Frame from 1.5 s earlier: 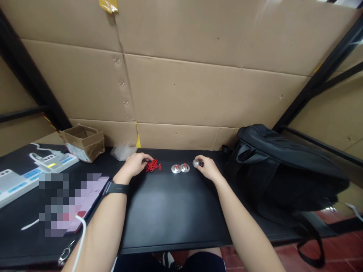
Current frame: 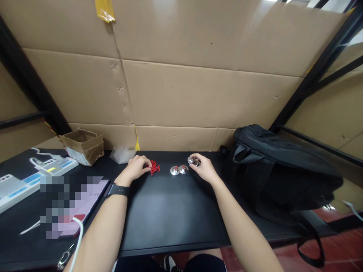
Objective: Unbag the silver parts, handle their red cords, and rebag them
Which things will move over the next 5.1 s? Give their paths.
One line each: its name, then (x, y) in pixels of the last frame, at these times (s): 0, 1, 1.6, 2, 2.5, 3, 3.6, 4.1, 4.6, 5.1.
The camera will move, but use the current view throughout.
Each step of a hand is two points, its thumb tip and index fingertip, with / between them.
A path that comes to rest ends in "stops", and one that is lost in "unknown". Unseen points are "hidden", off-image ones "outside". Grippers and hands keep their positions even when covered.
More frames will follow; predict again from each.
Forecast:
silver metal disc: (192, 161) (177, 163) (176, 163) (177, 165) (178, 169) (174, 171) (175, 166) stops
small red cord piece: (151, 167) (174, 163) (176, 165) (177, 166) (179, 168) (179, 170) (174, 165) stops
left hand: (151, 168)/(151, 168) (178, 165)/(179, 163) (178, 165)/(179, 165) (180, 167)/(180, 167) (178, 169)/(180, 167) (182, 173)/(183, 172) (176, 165)/(177, 165) (170, 160)/(172, 159) (147, 170)/(147, 167) (144, 169)/(146, 162)
right hand: (192, 165)/(190, 158) (177, 171)/(179, 158) (178, 168)/(179, 164) (181, 167)/(179, 167) (183, 167)/(181, 168) (184, 167)/(182, 167) (185, 164)/(184, 162) (196, 165)/(196, 162) stops

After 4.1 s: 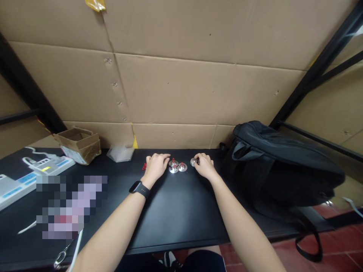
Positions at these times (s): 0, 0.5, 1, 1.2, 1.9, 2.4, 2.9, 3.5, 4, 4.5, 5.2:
silver metal disc: (193, 162) (193, 162) (193, 161) (194, 158) (177, 161) (176, 162) (176, 162) (175, 164) (174, 164) (174, 163) (169, 160)
small red cord piece: hidden hidden hidden (144, 157) (174, 162) (173, 163) (172, 162) (172, 164) (174, 164) (171, 161) (169, 159)
left hand: (168, 158)/(170, 157) (145, 169)/(145, 165) (142, 167)/(144, 160) (144, 159)/(147, 155) (176, 165)/(176, 162) (177, 164)/(178, 164) (179, 164)/(177, 163) (176, 164)/(177, 166) (178, 164)/(179, 166) (175, 162)/(177, 161) (168, 159)/(170, 160)
right hand: (195, 163)/(194, 160) (194, 165)/(193, 160) (196, 165)/(194, 158) (194, 163)/(193, 155) (175, 170)/(176, 156) (174, 171)/(176, 158) (175, 171)/(179, 165) (175, 172)/(176, 162) (178, 165)/(177, 164) (181, 165)/(179, 168) (196, 157)/(195, 154)

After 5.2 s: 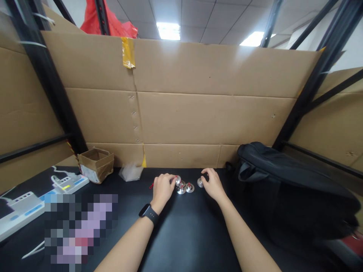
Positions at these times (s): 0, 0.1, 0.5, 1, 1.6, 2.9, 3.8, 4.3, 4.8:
silver metal disc: (201, 182) (201, 182) (202, 181) (202, 182) (188, 180) (184, 182) (184, 182) (184, 182) (181, 183)
small red cord piece: hidden hidden hidden (153, 181) (173, 178) (180, 183) (181, 182) stops
left hand: (176, 179)/(177, 180) (175, 178)/(175, 182) (162, 174)/(165, 170) (152, 185)/(155, 180) (176, 179)/(174, 178) (186, 185)/(185, 183) (187, 184)/(187, 182) (186, 184)/(185, 182) (184, 183)/(180, 176)
right hand: (203, 177)/(202, 174) (207, 177)/(205, 174) (201, 185)/(201, 180) (203, 187)/(200, 181) (188, 187)/(188, 175) (183, 192)/(185, 177) (183, 192)/(187, 179) (183, 192)/(186, 183) (186, 187)/(182, 182)

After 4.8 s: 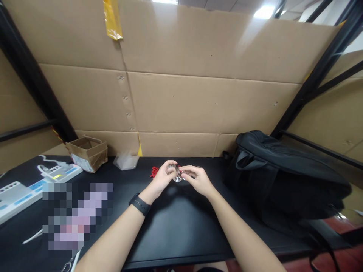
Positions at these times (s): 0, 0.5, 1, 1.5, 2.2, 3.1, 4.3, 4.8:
silver metal disc: (178, 172) (181, 173) (191, 166) (187, 168) stops
silver metal disc: hidden hidden hidden hidden (198, 169) (198, 167) (180, 170) (180, 171)
small red cord piece: (180, 171) (182, 174) (192, 164) (190, 165) (188, 166) (188, 166) hidden hidden
small red cord piece: hidden hidden hidden hidden hidden (162, 172) (177, 170) (178, 169)
left hand: (181, 172)/(177, 165) (185, 180)/(186, 176) (157, 168)/(160, 165) (159, 170)/(161, 168) (135, 164)/(136, 160) (163, 174)/(163, 175) (180, 173)/(180, 170) (180, 172)/(180, 171)
right hand: (183, 175)/(179, 170) (185, 172)/(183, 174) (194, 165)/(193, 166) (190, 167)/(188, 168) (200, 167)/(196, 165) (197, 170)/(196, 166) (179, 179)/(183, 165) (179, 179)/(182, 166)

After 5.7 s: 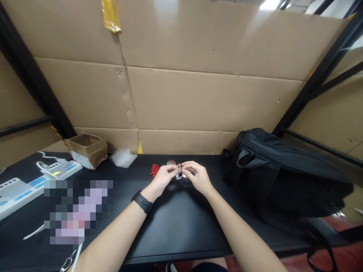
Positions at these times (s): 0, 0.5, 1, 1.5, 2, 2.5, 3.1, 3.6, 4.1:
silver metal disc: (180, 169) (179, 167) (177, 171) (178, 172) (171, 171) stops
small clear plastic bag: hidden hidden hidden hidden hidden (119, 156) (112, 151) (191, 186) (188, 187)
small red cord piece: (180, 168) (182, 168) (181, 167) (180, 167) (171, 168) stops
left hand: (182, 170)/(182, 171) (183, 172)/(183, 161) (179, 176)/(181, 167) (179, 172)/(180, 172) (169, 165)/(170, 165) (125, 163)/(128, 158) (117, 154)/(118, 152) (186, 188)/(188, 191) (174, 186)/(181, 192)
right hand: (183, 171)/(182, 170) (187, 167)/(185, 169) (188, 168)/(186, 169) (184, 171)/(182, 171) (190, 169)/(191, 161) (191, 169)/(191, 161) (192, 168)/(192, 159) (202, 161)/(202, 155) (194, 188)/(191, 182)

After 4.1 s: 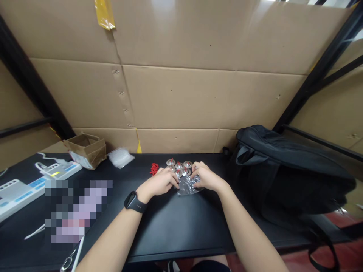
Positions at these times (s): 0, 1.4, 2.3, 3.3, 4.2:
silver metal disc: (177, 174) (177, 174) (177, 174) (179, 168) (181, 166)
silver metal disc: (169, 170) (169, 170) (169, 170) (170, 165) (176, 166)
small clear plastic bag: (187, 185) (189, 186) (172, 193) (169, 189) (169, 189)
small red cord piece: (169, 168) (169, 168) (169, 168) (169, 163) (177, 164)
left hand: (173, 185)/(180, 190) (169, 164)/(170, 165) (169, 189)/(175, 183) (169, 166)/(170, 168) (179, 165)/(179, 165)
right hand: (194, 186)/(190, 181) (189, 182)/(186, 182) (183, 185)/(180, 185) (183, 167)/(182, 170) (182, 167)/(181, 159)

